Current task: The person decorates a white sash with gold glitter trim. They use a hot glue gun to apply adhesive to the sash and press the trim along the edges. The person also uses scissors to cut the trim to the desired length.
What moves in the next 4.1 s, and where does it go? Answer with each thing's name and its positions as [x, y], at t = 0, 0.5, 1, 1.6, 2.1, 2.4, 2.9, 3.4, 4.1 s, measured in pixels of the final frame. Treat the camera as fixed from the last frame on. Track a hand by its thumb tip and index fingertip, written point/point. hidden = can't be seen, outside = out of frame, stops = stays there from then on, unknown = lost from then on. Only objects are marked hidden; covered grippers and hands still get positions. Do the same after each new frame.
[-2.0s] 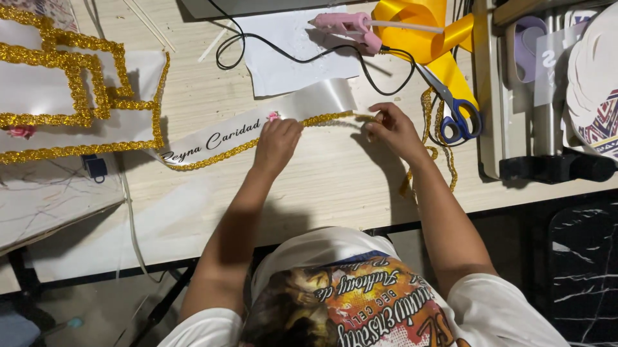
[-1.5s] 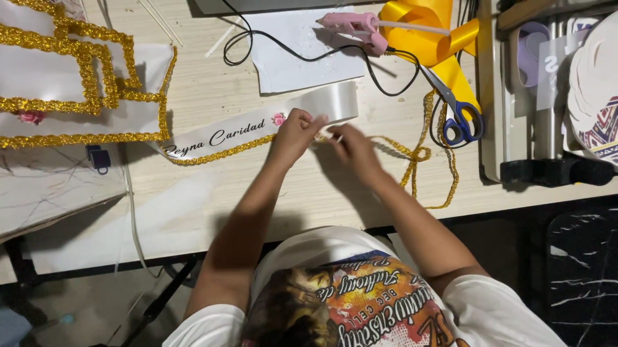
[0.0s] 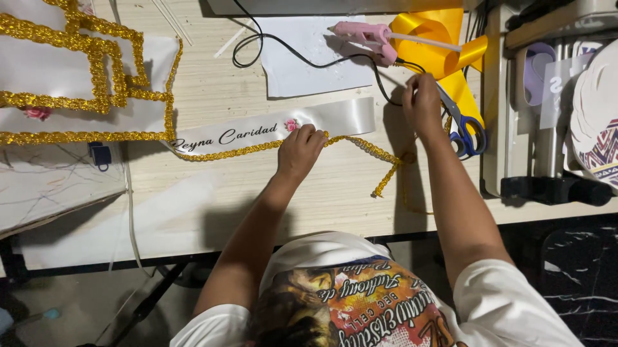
pink hot glue gun: [369, 35] [368, 32] [365, 29] [363, 109] [356, 112] [354, 113] [354, 114] [366, 112] [389, 108]
right hand: [409, 85]/[413, 83] [377, 57]/[391, 38] [371, 48]/[378, 32] [378, 124]/[371, 110] [371, 126]/[365, 114] [370, 124]/[365, 113] [372, 125]/[366, 113] [384, 123]/[376, 112] [404, 121]/[394, 107]

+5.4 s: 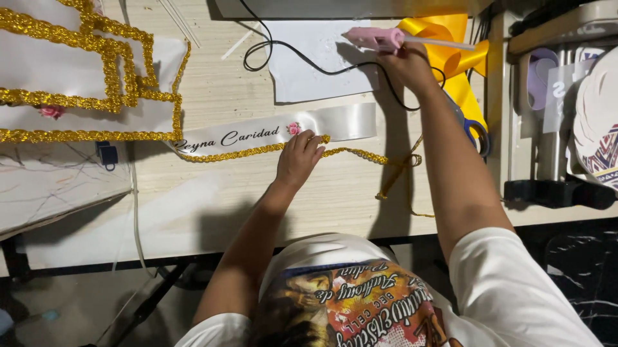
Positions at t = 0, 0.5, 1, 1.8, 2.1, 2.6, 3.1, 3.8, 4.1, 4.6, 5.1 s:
gold glitter trim: [368, 155] [369, 153] [370, 151] [377, 147] [375, 152] [364, 137] [370, 131] [368, 128] stops
left hand: [323, 149]/[319, 137] [322, 147]/[321, 136] [322, 150]/[319, 136] [312, 143]/[315, 132] [311, 139]/[313, 129] [320, 143]/[324, 133] [317, 143]/[324, 133] [318, 143]/[324, 132] [316, 143]/[323, 132] [314, 145]/[322, 131] [324, 149]/[330, 130]
right hand: [380, 56]/[382, 49] [431, 79]/[439, 79] [412, 137]/[413, 127] [316, 161]/[325, 153] [324, 156]/[330, 160] [371, 138]/[369, 138] [375, 129]/[380, 129] [372, 126]/[384, 124] [371, 128]/[389, 126] [372, 124]/[385, 123] [384, 118]/[398, 114]

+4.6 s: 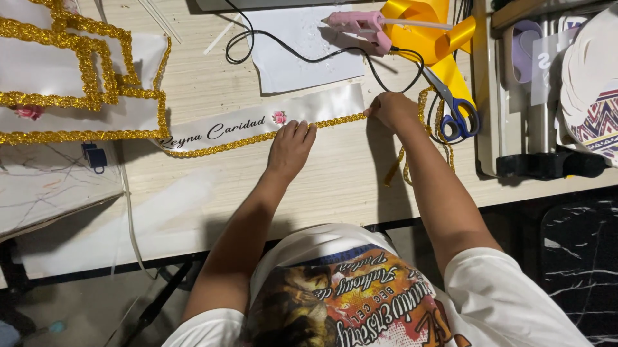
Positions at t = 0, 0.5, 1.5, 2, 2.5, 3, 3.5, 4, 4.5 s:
right hand: [362, 114]/[375, 112] [374, 107]/[387, 102] [351, 140]/[349, 125] [365, 138]/[362, 122] [362, 137]/[358, 118] [347, 135]/[345, 128] [338, 143]/[335, 132] [348, 141]/[345, 122] [369, 130]/[370, 115]

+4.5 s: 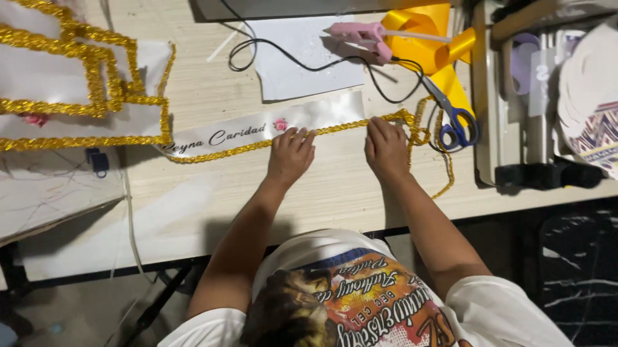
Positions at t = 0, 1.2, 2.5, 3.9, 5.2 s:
white satin sash with lettering: [247, 133] [252, 137] [266, 135] [262, 149] [257, 150]
gold glitter trim: [365, 122] [364, 127] [372, 120] [366, 126] [397, 120]
left hand: [312, 146]/[313, 131] [348, 163]/[344, 160] [340, 138]/[328, 120] [338, 141]/[336, 135] [331, 141]/[330, 138]
right hand: [369, 135]/[370, 120] [365, 132]/[367, 123] [375, 122]/[381, 118] [370, 130]/[378, 120] [349, 135]/[348, 127]

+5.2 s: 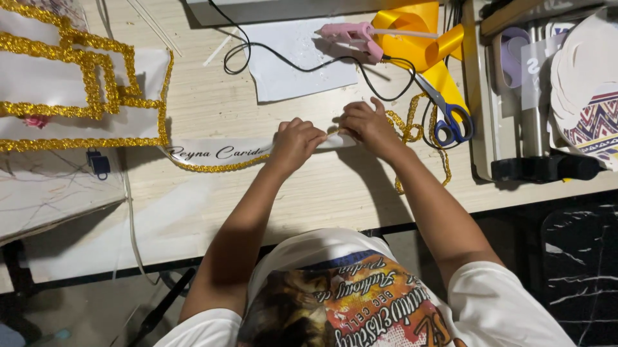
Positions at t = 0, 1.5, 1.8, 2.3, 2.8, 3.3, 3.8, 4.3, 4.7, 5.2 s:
white satin sash with lettering: [251, 150] [252, 146] [248, 144] [251, 140] [254, 142] [261, 135] [257, 139] [262, 138] [263, 131] [282, 125]
gold glitter trim: [388, 118] [362, 116] [358, 112] [369, 124] [368, 125] [375, 123] [373, 128] [381, 126] [373, 126] [409, 131]
left hand: [324, 139]/[323, 137] [311, 135]/[317, 115] [305, 134]/[315, 117] [313, 160]/[319, 143] [306, 174]/[305, 152] [293, 173]/[287, 152] [275, 163]/[267, 147] [337, 128]/[346, 129] [335, 124]/[338, 130] [346, 131]/[349, 128]
right hand: [342, 133]/[340, 126] [368, 118]/[365, 113] [370, 119]/[359, 106] [359, 146]/[351, 128] [349, 149]/[345, 133] [350, 144]/[349, 128] [347, 139]/[348, 133] [358, 144]/[352, 131] [375, 124]/[374, 121] [360, 133]/[361, 128]

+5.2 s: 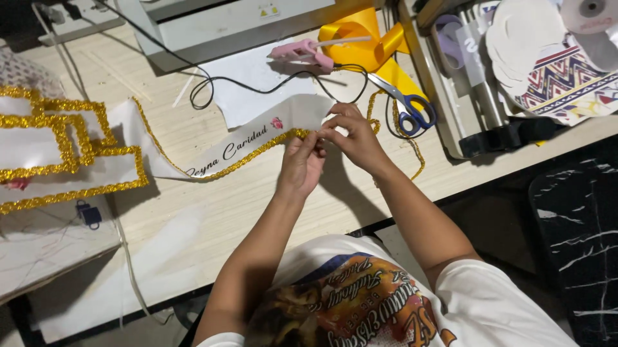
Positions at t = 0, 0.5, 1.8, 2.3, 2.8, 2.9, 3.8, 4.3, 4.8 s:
white satin sash with lettering: [249, 141] [239, 144] [218, 132] [222, 134] [222, 136] [223, 136] [240, 123] [238, 125] [259, 164]
gold glitter trim: [369, 124] [326, 120] [324, 138] [328, 152] [329, 152] [329, 152] [347, 150] [347, 150] [391, 130]
blue-handled scissors: [404, 100] [400, 103] [297, 156] [288, 159] [281, 163] [281, 164] [406, 104] [395, 111] [386, 130]
left hand: [309, 135]/[313, 132] [301, 124]/[301, 128] [280, 115]/[283, 101] [287, 116]/[290, 108] [291, 120]/[296, 113] [292, 120]/[297, 113] [332, 128]/[332, 126] [330, 131]/[326, 125] [351, 156]/[351, 154]
right hand: [325, 135]/[325, 130] [408, 123]/[415, 108] [330, 208]/[308, 180] [329, 205]/[310, 179] [333, 204]/[312, 179] [333, 203]/[313, 178] [414, 125]/[425, 114] [412, 123]/[419, 112] [349, 138]/[348, 130]

